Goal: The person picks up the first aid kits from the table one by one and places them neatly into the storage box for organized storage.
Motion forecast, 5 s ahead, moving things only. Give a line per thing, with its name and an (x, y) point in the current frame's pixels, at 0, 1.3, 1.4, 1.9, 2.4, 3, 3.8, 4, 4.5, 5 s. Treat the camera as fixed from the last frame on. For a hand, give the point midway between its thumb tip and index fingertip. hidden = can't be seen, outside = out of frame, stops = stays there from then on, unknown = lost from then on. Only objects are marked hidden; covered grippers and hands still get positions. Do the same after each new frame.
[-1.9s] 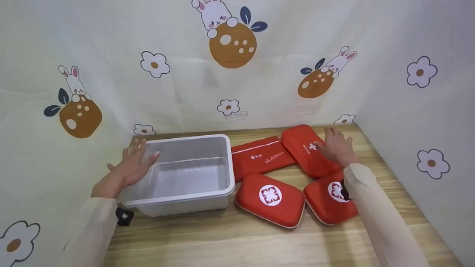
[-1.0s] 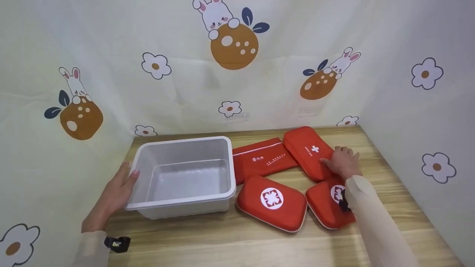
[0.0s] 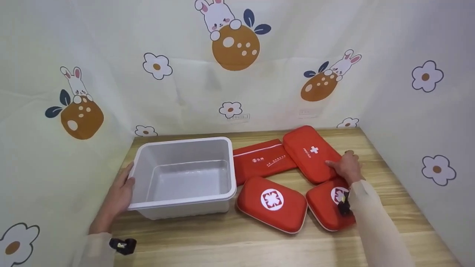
red first aid bag with white cross: (312, 154) (322, 146) (322, 146) (318, 144) (308, 139) (287, 138) (248, 139) (235, 142) (213, 151) (201, 158)
right hand: (334, 161) (345, 147) (346, 147) (343, 144) (335, 140) (314, 136) (275, 130) (263, 131) (240, 136) (228, 140)

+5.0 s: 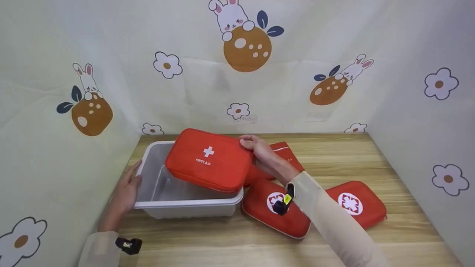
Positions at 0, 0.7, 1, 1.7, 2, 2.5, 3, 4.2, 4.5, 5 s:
red first aid bag with white cross: (209, 159) (200, 169) (197, 173) (191, 177) (189, 178) (192, 180) (196, 185) stops
right hand: (236, 142) (224, 147) (217, 150) (209, 156) (212, 159) (215, 164) (213, 165) (248, 151) (262, 155) (276, 159)

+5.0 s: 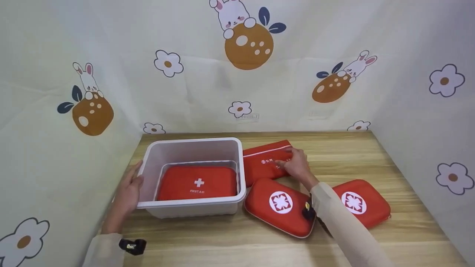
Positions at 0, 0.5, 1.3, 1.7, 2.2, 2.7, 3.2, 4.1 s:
flat red pouch with white stripe: (269, 161) (269, 161) (269, 161) (270, 161) (270, 158) (270, 156) (271, 152) (282, 134)
right hand: (278, 157) (288, 158) (293, 170) (292, 170) (291, 166) (288, 155) (290, 151) (304, 141)

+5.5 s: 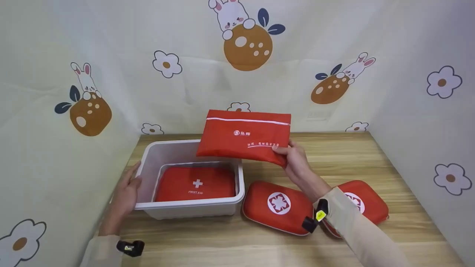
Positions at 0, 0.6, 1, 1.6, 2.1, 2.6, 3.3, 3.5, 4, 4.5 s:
flat red pouch with white stripe: (245, 136) (221, 155) (204, 164) (192, 174) (191, 177) (193, 179) (194, 183) stops
right hand: (273, 144) (246, 160) (227, 166) (210, 174) (204, 177) (209, 175) (220, 169) (231, 165) (255, 175) (277, 184)

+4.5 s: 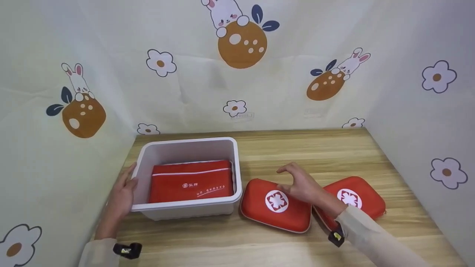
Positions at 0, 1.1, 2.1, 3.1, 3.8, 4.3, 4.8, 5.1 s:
red hard case with round emblem: (276, 204) (276, 204) (275, 196) (282, 180) (283, 162) (264, 158) (234, 164) (221, 167)
right hand: (274, 182) (292, 202) (288, 183) (300, 166) (306, 151) (287, 147) (257, 150) (244, 151)

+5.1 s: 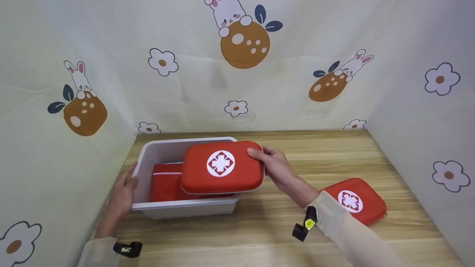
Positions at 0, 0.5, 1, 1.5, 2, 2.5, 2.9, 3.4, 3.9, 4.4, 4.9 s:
red hard case with round emblem: (222, 167) (204, 172) (193, 175) (188, 176) (187, 176) (189, 182) stops
right hand: (245, 151) (228, 155) (214, 157) (209, 160) (209, 160) (215, 165) (216, 163) (229, 165) (249, 171) (276, 175) (305, 181)

